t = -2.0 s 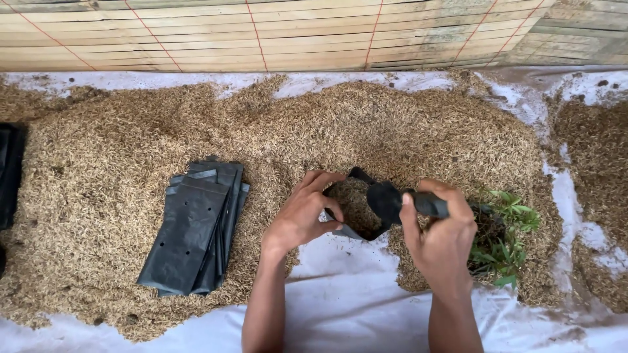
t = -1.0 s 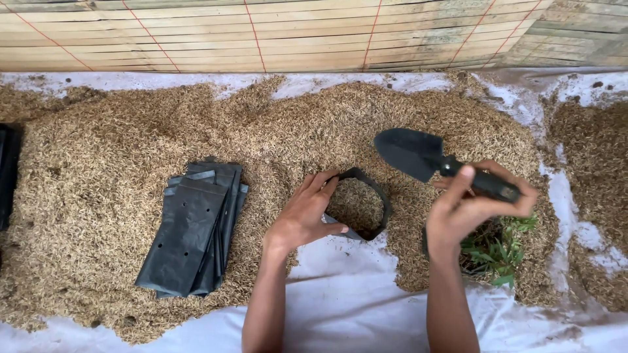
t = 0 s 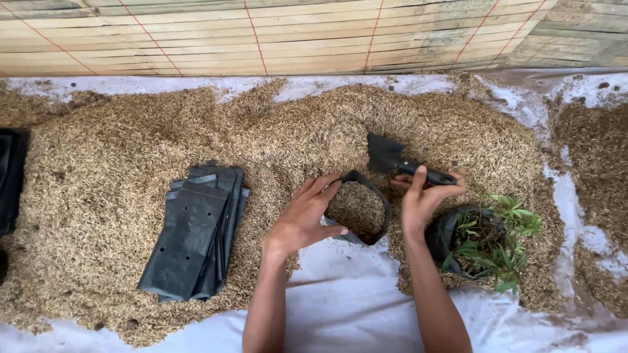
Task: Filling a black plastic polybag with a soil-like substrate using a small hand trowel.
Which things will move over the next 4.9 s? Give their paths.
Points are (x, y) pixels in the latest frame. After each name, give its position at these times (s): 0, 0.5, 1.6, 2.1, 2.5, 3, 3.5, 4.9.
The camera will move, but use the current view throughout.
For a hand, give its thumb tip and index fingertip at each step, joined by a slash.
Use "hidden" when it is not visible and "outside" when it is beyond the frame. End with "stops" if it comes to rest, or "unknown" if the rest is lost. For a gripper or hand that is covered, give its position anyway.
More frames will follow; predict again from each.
small black hand trowel: (402, 164) (408, 163) (407, 198) (398, 195) (401, 206) (418, 202) (414, 156) (393, 162)
left hand: (342, 235)/(341, 184) (339, 233)/(346, 189) (346, 237)/(346, 187) (348, 234)/(343, 182) (347, 238)/(342, 184) (339, 245)/(344, 232) (340, 249)/(347, 218) (342, 246)/(353, 217)
right hand: (419, 169)/(456, 168) (444, 165)/(468, 163) (425, 191)/(469, 200) (405, 200)/(440, 209) (413, 206)/(457, 207) (438, 181)/(483, 186) (431, 168)/(446, 173) (428, 169)/(440, 166)

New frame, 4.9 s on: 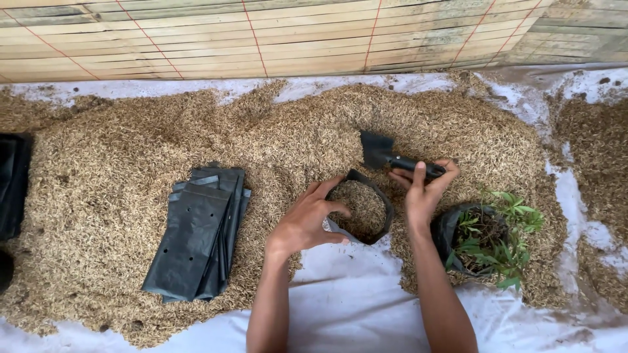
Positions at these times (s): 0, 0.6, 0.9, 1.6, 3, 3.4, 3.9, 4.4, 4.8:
small black hand trowel: (392, 159) (420, 172) (435, 156) (401, 164) (421, 196) (398, 194) (391, 195) (403, 194) (394, 223)
left hand: (343, 243)/(353, 214) (340, 191)/(342, 194) (344, 197)/(340, 193) (346, 200)/(335, 188) (316, 191)/(326, 187) (329, 187)/(327, 184) (329, 184)/(328, 184) (321, 184)/(329, 183) (321, 186)/(329, 184)
right hand: (427, 165)/(439, 162) (455, 161)/(480, 165) (476, 160)/(491, 166) (432, 163)/(440, 164) (449, 188)/(484, 200) (409, 193)/(448, 199) (401, 205)/(441, 211) (417, 201)/(442, 213) (401, 228)/(438, 223)

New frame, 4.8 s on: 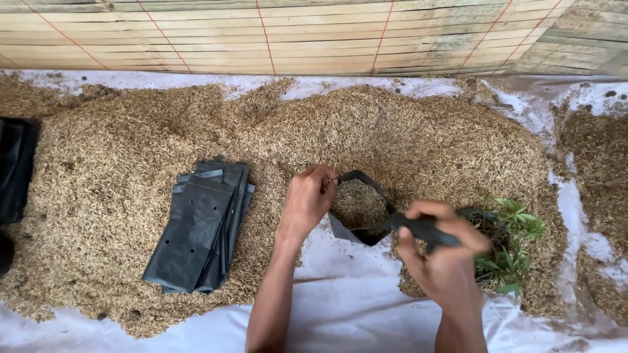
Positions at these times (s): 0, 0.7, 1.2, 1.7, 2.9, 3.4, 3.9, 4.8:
small black hand trowel: (400, 224) (413, 206) (413, 205) (407, 174) (381, 207) (386, 201) (395, 189) (408, 206)
left hand: (326, 185)/(335, 183) (326, 187)/(336, 184) (337, 186)/(336, 182) (345, 180)/(350, 169) (339, 179)/(339, 182) (344, 188)/(341, 192) (310, 205)/(319, 171) (379, 228)/(327, 185)
right hand: (406, 230)/(445, 226) (432, 204)/(461, 224) (425, 207)/(455, 217) (444, 185)/(485, 189) (380, 201)/(370, 194) (392, 198)/(380, 195) (398, 186)/(393, 183) (407, 209)/(406, 215)

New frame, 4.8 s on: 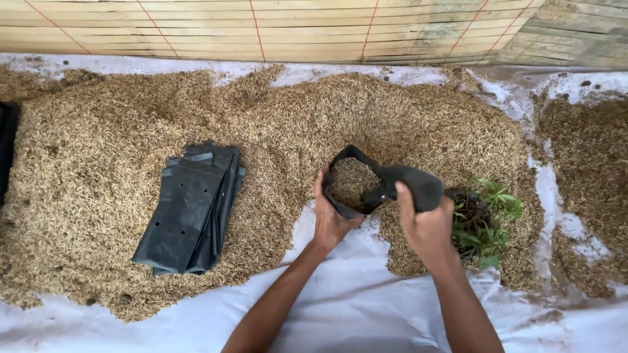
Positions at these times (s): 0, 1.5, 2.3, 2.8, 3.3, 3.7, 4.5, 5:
small black hand trowel: (396, 186) (347, 122) (422, 74) (403, 79) (408, 66) (352, 78) (399, 70) (351, 77)
right hand: (396, 189)/(395, 196) (341, 149)/(347, 137) (428, 84)/(437, 83) (408, 87)/(405, 76) (418, 82)/(419, 75) (356, 91)/(366, 83) (417, 70)/(415, 64) (364, 81)/(366, 88)

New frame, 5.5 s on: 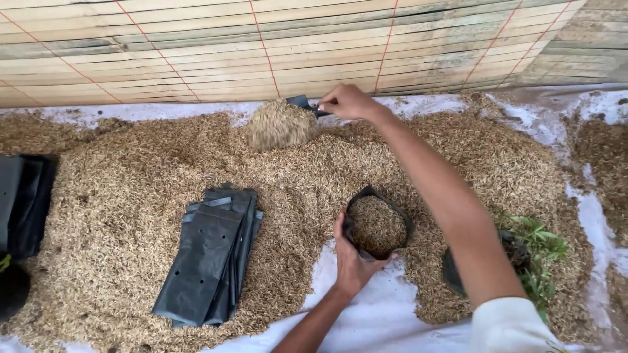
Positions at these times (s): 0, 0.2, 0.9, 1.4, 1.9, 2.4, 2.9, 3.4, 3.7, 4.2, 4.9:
small black hand trowel: (309, 108) (328, 106) (493, 106) (422, 100) (472, 105) (425, 120) (431, 131) (436, 131) (446, 148) (430, 174) (448, 151)
left hand: (397, 253)/(341, 212) (397, 255)/(341, 213) (397, 254)/(342, 213) (398, 253)/(342, 212) (396, 256)/(341, 211) (398, 255)/(343, 211) (397, 254)/(336, 209) (398, 255)/(338, 207) (395, 253)/(337, 210) (400, 261)/(337, 208) (328, 183)/(366, 170)
right hand: (320, 109)/(318, 110) (352, 100)/(340, 94) (515, 116)/(524, 99) (430, 113)/(432, 100) (485, 112)/(492, 109) (442, 126)/(435, 121) (447, 134)/(441, 128) (446, 133)/(449, 128) (455, 153)/(455, 143) (446, 177)/(449, 152) (448, 170)/(442, 166)

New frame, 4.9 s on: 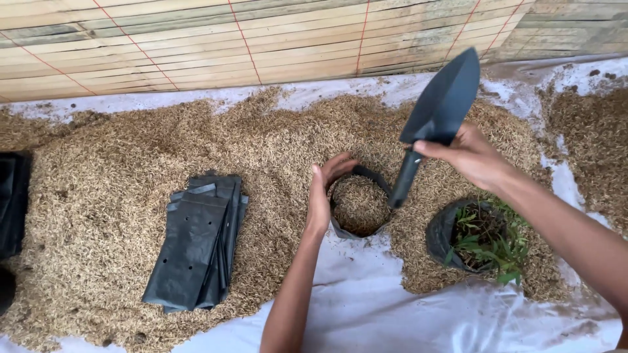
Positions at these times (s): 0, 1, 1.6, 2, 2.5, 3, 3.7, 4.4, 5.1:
small black hand trowel: (426, 127) (404, 163) (384, 151) (368, 174) (364, 206) (374, 184) (417, 117) (429, 131) (445, 122)
left hand: (310, 165)/(347, 151) (337, 170)/(353, 162) (334, 181)/(334, 171) (335, 183)/(333, 170) (333, 185)/(334, 173) (339, 184)/(352, 176) (343, 185)/(349, 170) (345, 188)/(348, 171) (331, 186)/(332, 173)
right hand: (426, 147)/(421, 143) (406, 169)/(401, 163) (382, 150)/(370, 149) (365, 179)/(366, 177) (362, 212)/(369, 212) (374, 188)/(377, 190) (433, 136)/(433, 132) (453, 137)/(435, 122) (451, 126)/(449, 114)

